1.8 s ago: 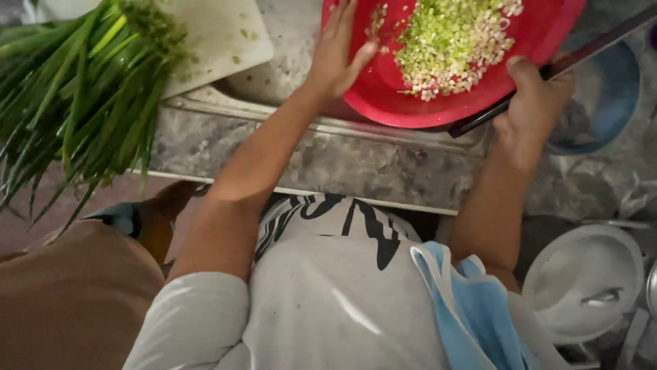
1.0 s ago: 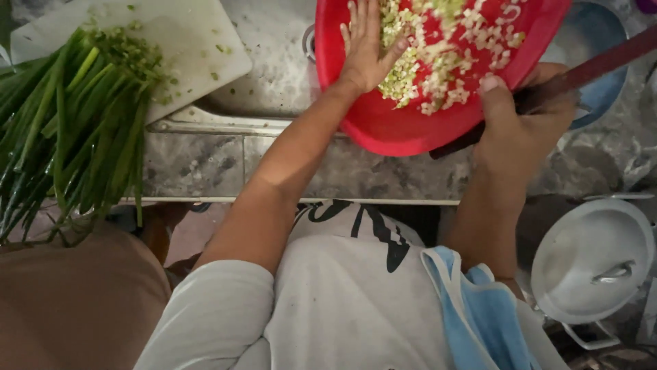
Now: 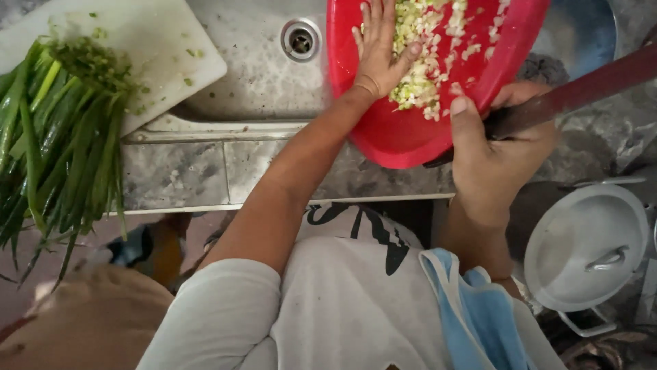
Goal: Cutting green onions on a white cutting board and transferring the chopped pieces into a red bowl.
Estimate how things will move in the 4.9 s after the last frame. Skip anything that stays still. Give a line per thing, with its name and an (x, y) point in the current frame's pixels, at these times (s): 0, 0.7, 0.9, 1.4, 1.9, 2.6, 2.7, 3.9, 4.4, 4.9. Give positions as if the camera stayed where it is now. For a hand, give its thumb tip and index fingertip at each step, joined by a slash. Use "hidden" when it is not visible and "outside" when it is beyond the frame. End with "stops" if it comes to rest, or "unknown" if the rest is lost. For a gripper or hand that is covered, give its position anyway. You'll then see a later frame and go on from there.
red plastic bowl: (431, 70) (449, 72) (449, 73) (441, 68) (410, 66) (306, 50) (302, 50) (161, 77) stops
black-handled kitchen knife: (549, 105) (551, 106) (551, 106) (544, 106) (534, 86) (419, 33) (416, 32) (281, 61) (184, 109) (171, 111)
bunch of trimmed green onions: (56, 139) (56, 139) (56, 139) (56, 139) (56, 139) (56, 139) (56, 139) hidden hidden (68, 159)
left hand: (418, 44)/outside (415, 42)/outside (415, 42)/outside (417, 42)/outside (391, 41)/outside (313, 56)/(279, 20) (312, 60)/(281, 22) unknown
right hand: (461, 99)/(490, 105) (458, 101)/(485, 108) (452, 102)/(482, 110) (434, 105)/(464, 115) (465, 87)/(489, 90) (382, 53)/(379, 38) (379, 53)/(378, 37) (270, 33)/(258, 38) (171, 112)/(166, 87) (169, 118)/(153, 91)

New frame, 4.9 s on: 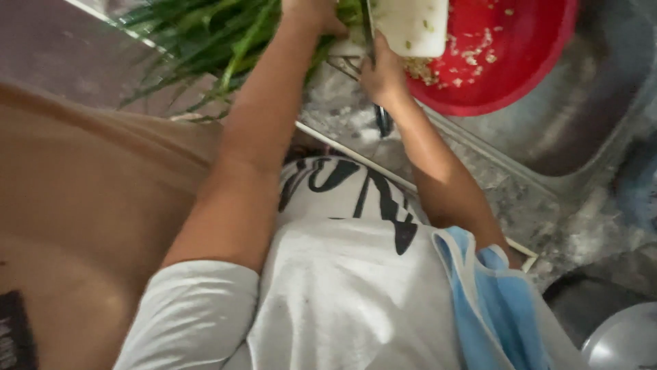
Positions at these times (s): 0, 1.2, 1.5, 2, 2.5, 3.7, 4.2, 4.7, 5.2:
black-handled kitchen knife: (373, 53) (375, 25) (374, 28) (372, 26) (369, 36) (361, 6) outside (358, 20) (355, 24)
bunch of trimmed green onions: (226, 39) (237, 14) (233, 13) (233, 15) stops
left hand: (343, 36)/(322, 0) (352, 33)/outside (351, 33)/outside (352, 31)/outside (349, 29)/outside (347, 17)/outside stops
right hand: (368, 58)/(372, 29) (366, 56)/(373, 28) (365, 54)/(376, 24) (369, 60)/(377, 23) (375, 73)/(381, 51) (366, 55)/(368, 43) (360, 40)/(360, 30) (363, 61)/(363, 50) (361, 35)/(359, 34)

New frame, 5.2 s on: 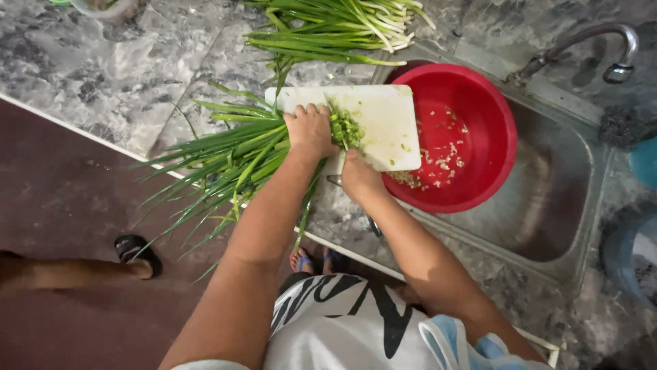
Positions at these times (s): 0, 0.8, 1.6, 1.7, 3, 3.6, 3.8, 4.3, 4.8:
left hand: (339, 151)/(321, 114) (336, 148)/(321, 113) (333, 149)/(321, 114) (333, 149)/(321, 114) (334, 151)/(314, 117) (330, 146)/(313, 113) (327, 138)/(313, 114) (333, 150)/(312, 111) (326, 155)/(315, 117)
right hand: (352, 164)/(350, 162) (361, 180)/(361, 172) (354, 179)/(350, 167) (351, 179)/(351, 165) (354, 183)/(354, 174) (345, 173)/(345, 166) (348, 182)/(348, 174) (344, 182)/(346, 171) (356, 184)/(356, 171)

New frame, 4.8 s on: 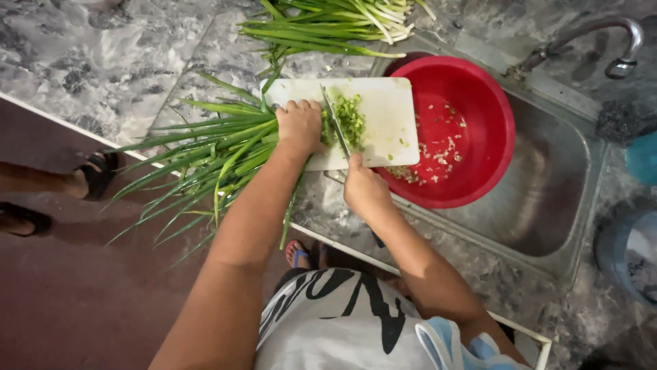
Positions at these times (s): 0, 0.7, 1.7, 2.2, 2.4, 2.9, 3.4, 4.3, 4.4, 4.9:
black-handled kitchen knife: (345, 150) (336, 142) (342, 150) (336, 138) (342, 152) (352, 156) (338, 146) (341, 152) (347, 152) (337, 159)
left hand: (323, 150)/(312, 111) (324, 151)/(311, 110) (322, 157)/(303, 113) (321, 156)/(304, 114) (321, 157)/(305, 115) stops
right hand: (354, 181)/(354, 168) (341, 172)/(343, 155) (353, 178)/(354, 170) (344, 163)/(346, 158) (354, 178)/(352, 169) (366, 180)/(364, 168) (348, 173)/(347, 161) (353, 173)/(350, 163) (359, 179)/(356, 167) (348, 189)/(346, 176)

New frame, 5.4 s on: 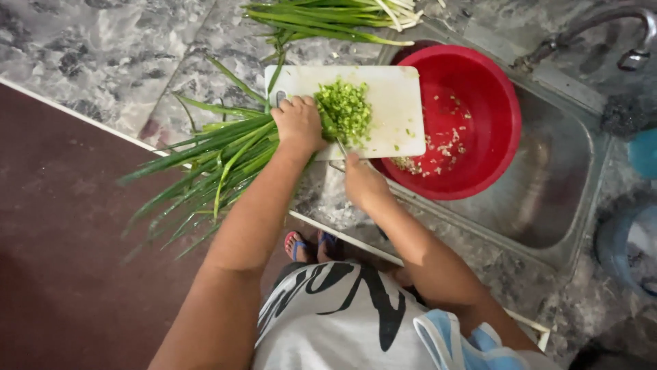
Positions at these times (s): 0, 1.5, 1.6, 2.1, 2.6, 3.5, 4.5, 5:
black-handled kitchen knife: (342, 149) (342, 155) (339, 145) (345, 155) (356, 129) (429, 171) (435, 141) (366, 128)
white cutting board: (348, 111) (348, 111) (348, 111) (348, 111) (366, 113) (370, 112) (356, 105) (332, 98)
bunch of trimmed green onions: (234, 152) (240, 156) (239, 157) (240, 159) (259, 156) (264, 150) (263, 129) (265, 125)
left hand: (325, 146)/(305, 105) (327, 140)/(307, 109) (330, 146)/(306, 109) (330, 149)/(307, 110) (349, 149)/(328, 109) (353, 148)/(331, 110) (351, 140)/(336, 93) (351, 129)/(338, 89)
right hand: (353, 175)/(352, 165) (351, 192)/(349, 176) (348, 175)/(347, 162) (357, 184)/(355, 173) (362, 158)/(364, 148) (432, 193)/(433, 193) (427, 155)/(431, 144) (375, 162)/(375, 153)

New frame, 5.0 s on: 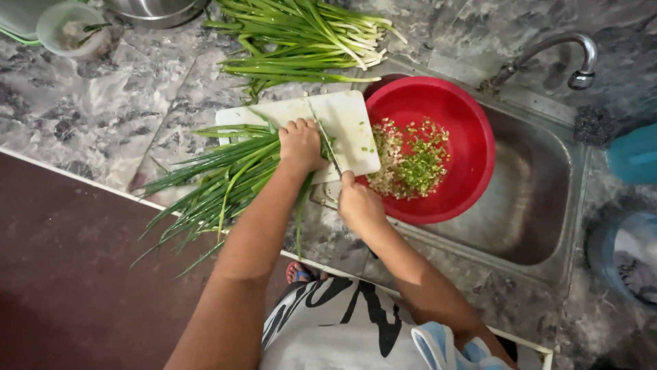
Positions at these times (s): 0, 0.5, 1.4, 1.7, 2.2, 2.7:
black-handled kitchen knife: (336, 164) (333, 159) (339, 174) (352, 167) (403, 158) (468, 203)
bunch of trimmed green onions: (242, 169) (239, 169) (239, 170) (229, 169) (240, 176) (240, 176)
left hand: (325, 164)/(310, 128) (326, 166)/(309, 131) (324, 162)/(307, 127) (316, 164)/(299, 127) (345, 159)/(356, 110) (408, 179)/(432, 153)
right hand: (346, 195)/(347, 186) (343, 185)/(342, 174) (351, 197)/(351, 184) (362, 186)/(360, 172) (412, 185)/(423, 173) (478, 228)/(486, 213)

